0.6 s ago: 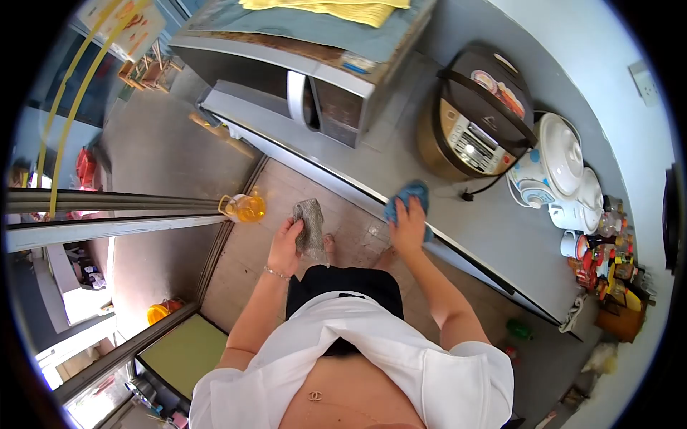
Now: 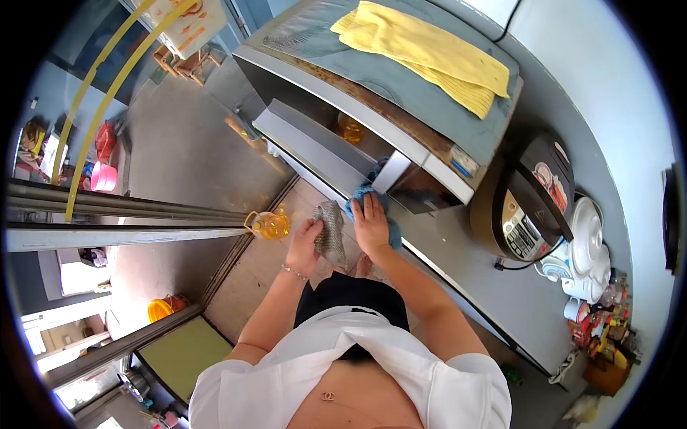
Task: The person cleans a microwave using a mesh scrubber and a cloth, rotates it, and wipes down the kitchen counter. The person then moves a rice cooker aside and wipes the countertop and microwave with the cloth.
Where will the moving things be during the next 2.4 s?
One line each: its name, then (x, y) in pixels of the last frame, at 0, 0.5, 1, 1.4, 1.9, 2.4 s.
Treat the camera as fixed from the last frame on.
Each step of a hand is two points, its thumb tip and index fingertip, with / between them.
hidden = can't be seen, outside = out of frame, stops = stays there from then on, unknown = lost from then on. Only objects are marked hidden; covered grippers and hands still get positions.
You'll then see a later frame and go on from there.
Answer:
blue cloth: (371, 206) (278, 129) (235, 131) (352, 242) (386, 326) (461, 221)
gray mesh scrubber: (331, 232) (246, 181) (228, 166) (291, 203) (361, 307) (311, 277)
left hand: (317, 224)/(324, 218) (235, 174)/(242, 171) (218, 158)/(227, 155) (284, 188)/(293, 187) (361, 298)/(366, 294) (304, 267)/(310, 265)
right hand: (358, 217)/(355, 200) (266, 145)/(264, 130) (234, 143)/(232, 127) (371, 247)/(360, 230) (402, 326)/(407, 308) (439, 221)/(466, 221)

